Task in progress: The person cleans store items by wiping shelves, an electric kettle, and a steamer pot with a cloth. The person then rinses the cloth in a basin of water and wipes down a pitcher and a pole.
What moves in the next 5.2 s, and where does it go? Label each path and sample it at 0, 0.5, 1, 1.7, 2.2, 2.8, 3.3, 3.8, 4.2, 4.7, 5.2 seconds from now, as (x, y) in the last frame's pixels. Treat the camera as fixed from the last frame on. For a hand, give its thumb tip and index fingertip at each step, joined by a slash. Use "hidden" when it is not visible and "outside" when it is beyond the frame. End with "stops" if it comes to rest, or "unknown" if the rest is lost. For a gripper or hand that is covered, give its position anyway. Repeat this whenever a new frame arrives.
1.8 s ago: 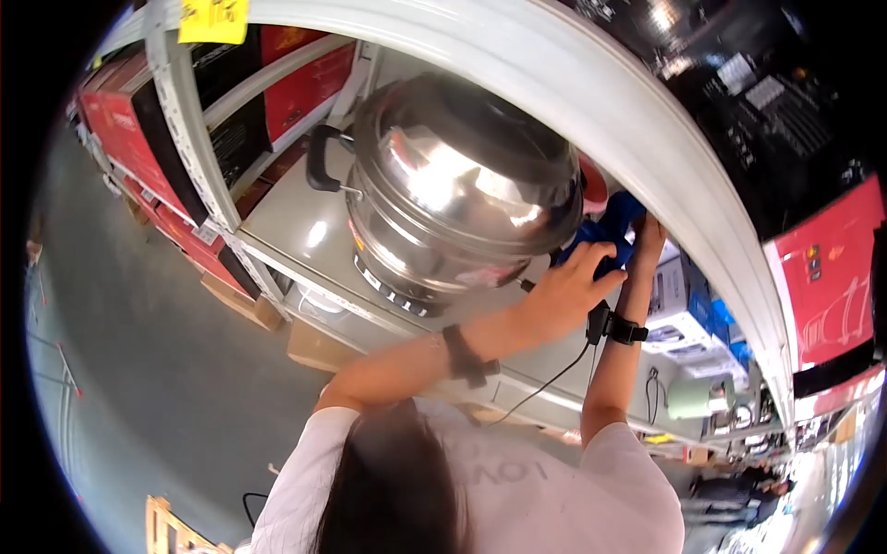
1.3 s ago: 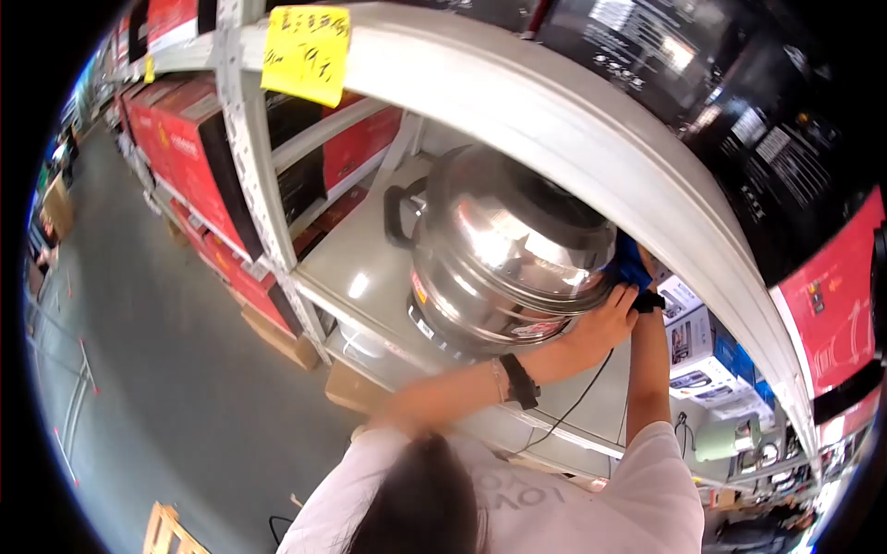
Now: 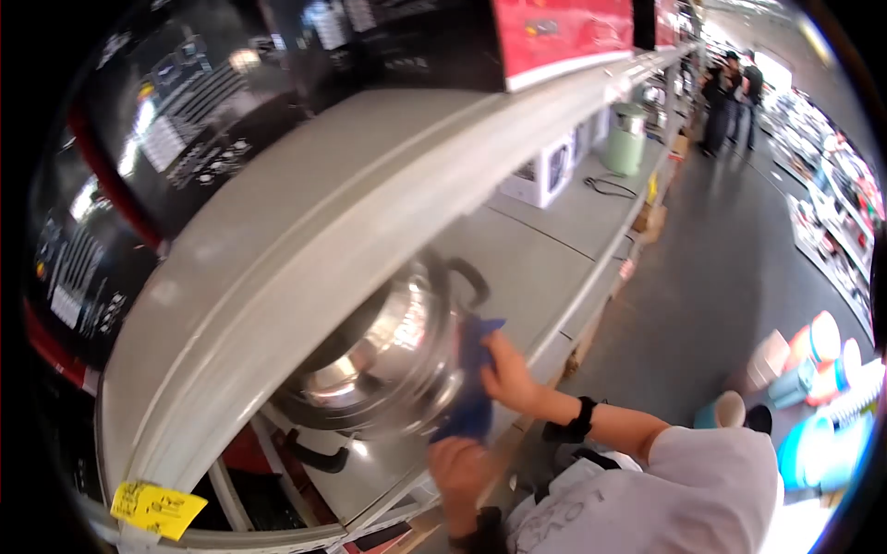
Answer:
blue cleaning cloth: (471, 385) (547, 401) (717, 326) (774, 270) (805, 258) (811, 213) (838, 225) (855, 232) (860, 235) hidden hidden
left hand: (470, 451)/(477, 450) (505, 424)/(506, 407) (705, 302)/(701, 298) (768, 233)/(767, 236) (807, 225)/(809, 228) (793, 193)/(795, 196) (846, 211)/(848, 215) (856, 213)/(858, 217) (857, 217)/(858, 220) unknown
right hand: (485, 362)/(483, 339) (572, 378)/(563, 368) (736, 335)/(737, 337) (794, 299)/(793, 307) (818, 297)/(816, 302) (832, 228)/(830, 228) (836, 246)/(834, 248) (853, 248)/(850, 253) (865, 255)/(864, 259) unknown

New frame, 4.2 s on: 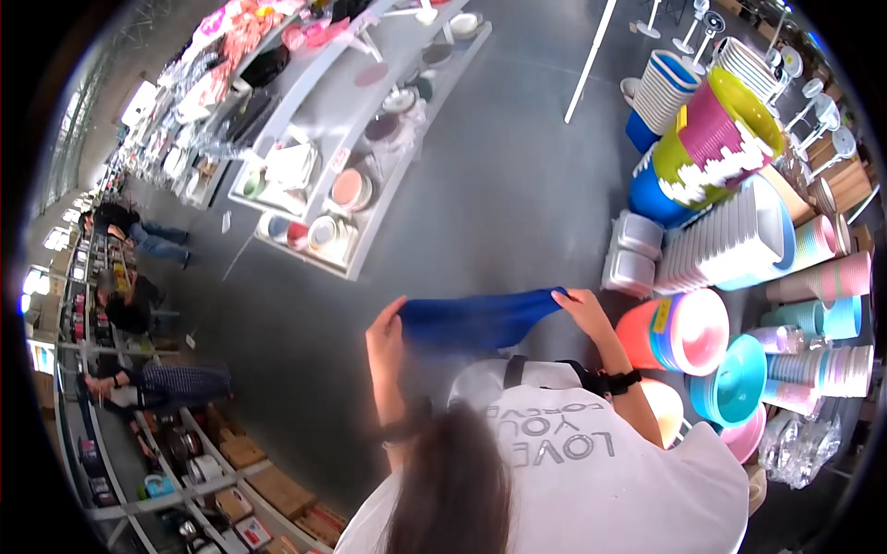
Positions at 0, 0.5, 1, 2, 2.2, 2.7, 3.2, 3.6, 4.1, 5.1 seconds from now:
blue cleaning cloth: (478, 321) (435, 105) (474, 31) outside outside outside outside outside outside outside
left hand: (395, 317)/(403, 300) (400, 115)/(401, 107) (462, 32)/(463, 27) outside outside outside outside outside outside outside
right hand: (554, 296)/(562, 307) (482, 91)/(474, 99) (484, 22)/(481, 28) outside outside outside outside outside outside outside

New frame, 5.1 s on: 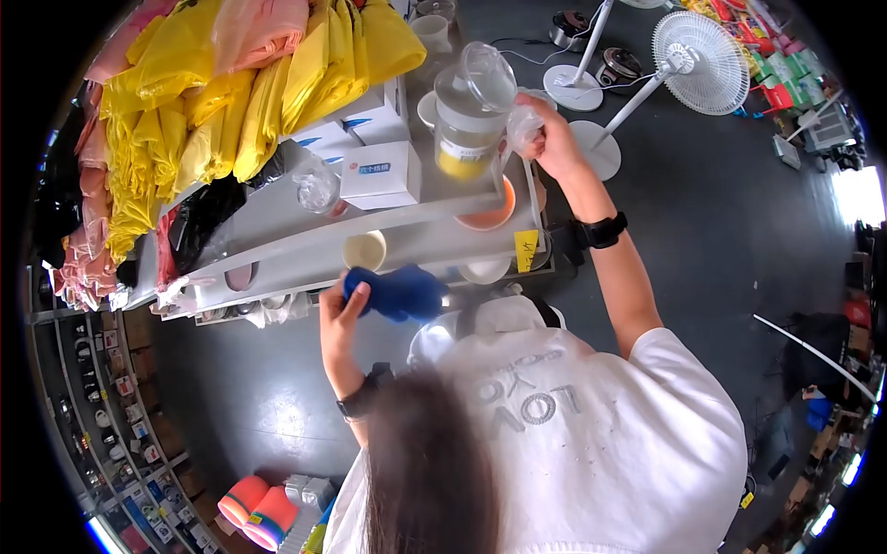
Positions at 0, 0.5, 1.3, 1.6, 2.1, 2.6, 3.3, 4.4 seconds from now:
blue cleaning cloth: (396, 292) (362, 196) (418, 188) (349, 196) (435, 196) (374, 252) (362, 242) (359, 222)
clear lidded pitcher with yellow label: (468, 125) (483, 168) (462, 122) (436, 184) (440, 276) (461, 210) (437, 205) (450, 251)
left hand: (363, 283)/(367, 289) (316, 227)/(346, 186) (504, 259)/(484, 223) (367, 213)/(359, 169) (381, 201)/(430, 204) (451, 292)/(393, 232) (366, 274)/(373, 244) (303, 212)/(323, 186)
right hand: (525, 97)/(508, 103) (578, 124)/(545, 118) (540, 158)/(515, 131) (516, 217)/(479, 203) (547, 237)/(503, 227) (552, 202)/(569, 242) (491, 209)/(483, 235) (500, 295)/(493, 270)

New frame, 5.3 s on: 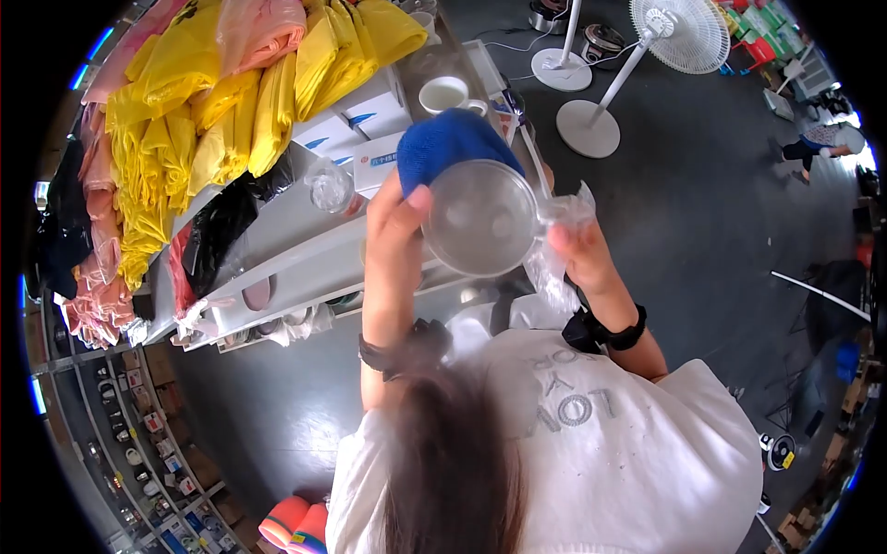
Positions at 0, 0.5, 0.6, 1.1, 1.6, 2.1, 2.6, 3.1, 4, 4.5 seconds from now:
blue cleaning cloth: (452, 144) (491, 178) (487, 193) (447, 209) (435, 247) (347, 320) (383, 431) (407, 521) outside outside
clear lidded pitcher with yellow label: (480, 222) (494, 244) (493, 250) (518, 222) (481, 131) (449, 132) (449, 123) (433, 229) hidden hidden
left hand: (425, 197)/(448, 153) (491, 224)/(477, 207) (476, 235)/(461, 215) (426, 219)/(453, 210) (363, 258)/(390, 244) (326, 345)/(341, 323) (376, 459)/(375, 429) (398, 539)/(395, 516) outside outside
right hand: (538, 228)/(525, 194) (552, 186)/(517, 202) (554, 187)/(515, 209) (590, 184)/(562, 203) (519, 128)/(507, 143) (475, 120)/(470, 134) (476, 135)/(474, 134) (436, 216)/(437, 172) outside outside

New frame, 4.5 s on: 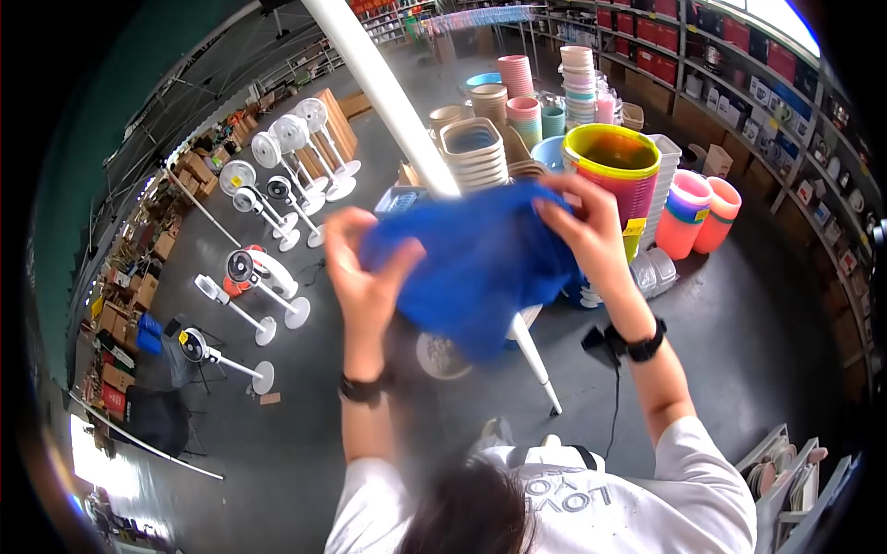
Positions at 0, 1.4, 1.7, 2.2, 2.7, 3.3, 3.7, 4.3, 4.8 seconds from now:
blue cleaning cloth: (474, 266) (508, 310) (466, 206) (391, 104) (442, 172) (500, 278) (525, 326) (515, 334) (523, 335)
left hand: (414, 233)/(375, 225) (503, 305)/(495, 299) (429, 187)/(427, 183) (363, 34)/(368, 35) (435, 135)/(422, 127) (502, 271)/(489, 257) (528, 320)/(516, 309) (502, 339)/(494, 326) (515, 332)/(504, 323)
right hand: (538, 208)/(536, 188) (518, 301)/(520, 287) (465, 160)/(468, 139) (367, 19)/(365, 20) (448, 136)/(443, 135) (511, 270)/(506, 254) (538, 321)/(531, 307) (534, 327)/(545, 322) (529, 347)/(539, 339)

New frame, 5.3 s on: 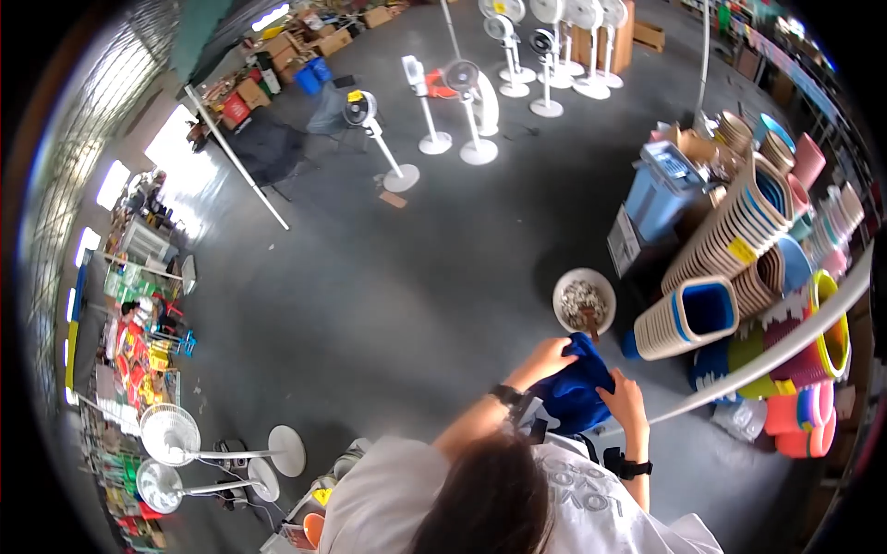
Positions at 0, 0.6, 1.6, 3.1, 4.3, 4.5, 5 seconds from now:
blue cleaning cloth: (575, 384) (448, 274) (414, 132) (568, 27) (651, 9) (667, 4) outside
left hand: (575, 359)/(569, 349) (424, 283)/(420, 273) (388, 138)/(389, 134) (555, 28)/(561, 30) (638, 5)/(640, 6) (657, 2)/(658, 1) (693, 1)/outside
right hand: (600, 390)/(612, 379) (481, 263)/(483, 249) (439, 127)/(438, 119) (583, 25)/(587, 24) (659, 12)/(662, 11) (673, 6)/(678, 4) outside

